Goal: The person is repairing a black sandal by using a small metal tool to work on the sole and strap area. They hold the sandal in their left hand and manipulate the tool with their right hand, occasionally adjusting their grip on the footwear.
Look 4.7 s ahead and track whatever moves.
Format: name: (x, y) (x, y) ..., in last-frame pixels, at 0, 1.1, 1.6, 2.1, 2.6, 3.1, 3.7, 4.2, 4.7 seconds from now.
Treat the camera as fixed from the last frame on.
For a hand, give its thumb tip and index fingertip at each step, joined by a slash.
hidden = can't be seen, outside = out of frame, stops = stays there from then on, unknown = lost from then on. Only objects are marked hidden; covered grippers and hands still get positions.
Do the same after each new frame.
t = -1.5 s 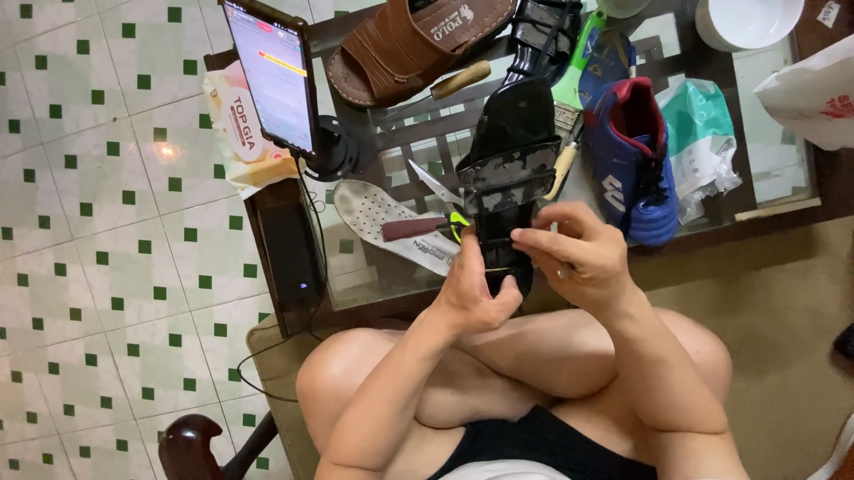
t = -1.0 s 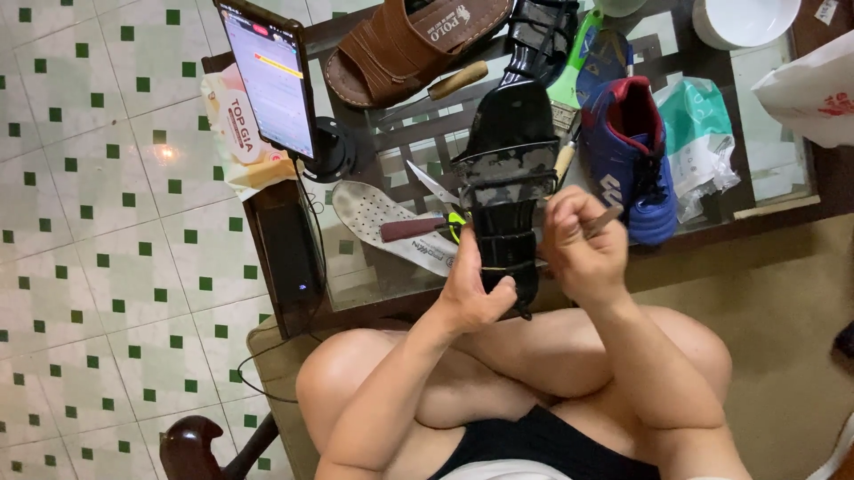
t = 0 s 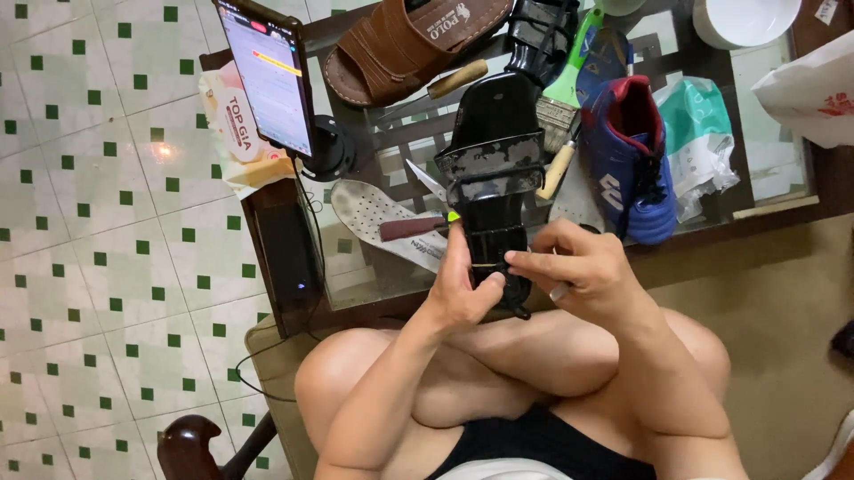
black sandal with camouflage strap: (494, 189) (499, 194) (503, 190) (511, 188) (507, 183) (510, 184) (526, 191) (499, 181) (488, 175)
metal tweezers: (558, 288) (539, 273) (538, 280) (549, 284) (558, 280) (587, 275) (618, 282) (611, 276) (591, 273)
left hand: (496, 279)/(492, 232) (520, 269)/(498, 230) (511, 269)/(499, 223) (508, 269)/(506, 230) (507, 247)/(503, 231) (503, 280)/(503, 220) (516, 280)/(519, 214) (504, 274)/(498, 206) (504, 271)/(481, 196)
right hand: (518, 258)/(511, 260) (517, 251)/(512, 248) (515, 254)/(510, 251) (522, 256)/(517, 252) (522, 258)/(517, 255) (551, 249)/(536, 245) (713, 307)/(620, 283) (578, 283)/(561, 259) (579, 285)/(545, 258)

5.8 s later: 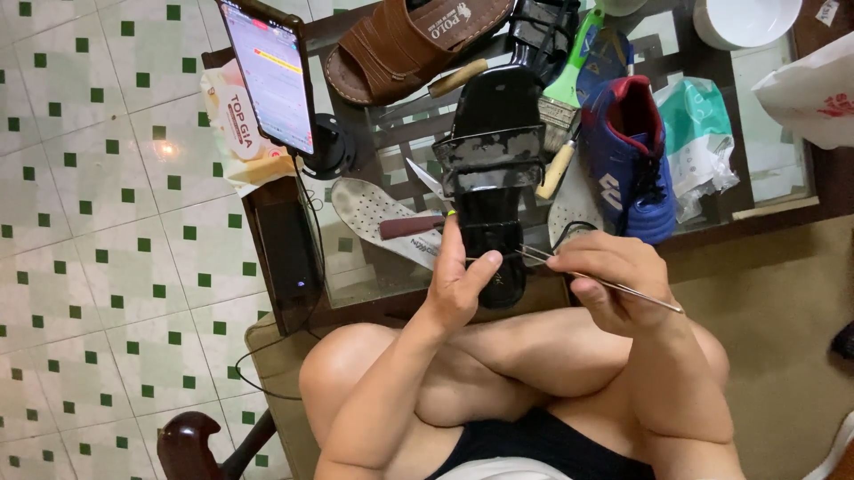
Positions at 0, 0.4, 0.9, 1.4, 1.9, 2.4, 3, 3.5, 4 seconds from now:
black sandal with camouflage strap: (492, 184) (486, 180) (498, 184) (496, 186) (486, 181) (558, 214) (489, 184) (488, 182) (522, 201)
metal tweezers: (600, 280) (586, 277) (587, 279) (608, 281) (579, 278) (590, 274) (580, 275) (580, 281) (630, 265)
left hand: (499, 255)/(492, 217) (500, 259)/(491, 210) (499, 262)/(493, 218) (502, 260)/(500, 216) (500, 260)/(495, 216) (529, 282)/(531, 246) (506, 259)/(499, 211) (498, 260)/(484, 207) (510, 270)/(514, 217)
right hand: (579, 286)/(546, 265) (575, 281)/(536, 265) (565, 274)/(541, 265) (597, 287)/(562, 265) (562, 283)/(531, 266) (580, 281)/(548, 260) (573, 283)/(537, 263) (561, 281)/(536, 266) (622, 263)/(604, 238)

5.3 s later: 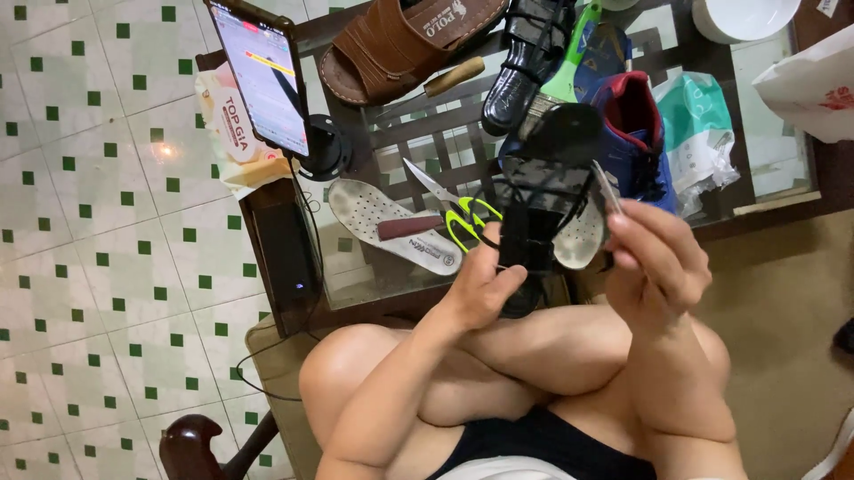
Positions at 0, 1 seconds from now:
black sandal with camouflage strap: (543, 203) (485, 179)
metal tweezers: (615, 208) (575, 276)
left hand: (516, 272)/(526, 231) (488, 256)/(484, 204)
right hand: (621, 239)/(614, 220) (554, 274)/(544, 262)

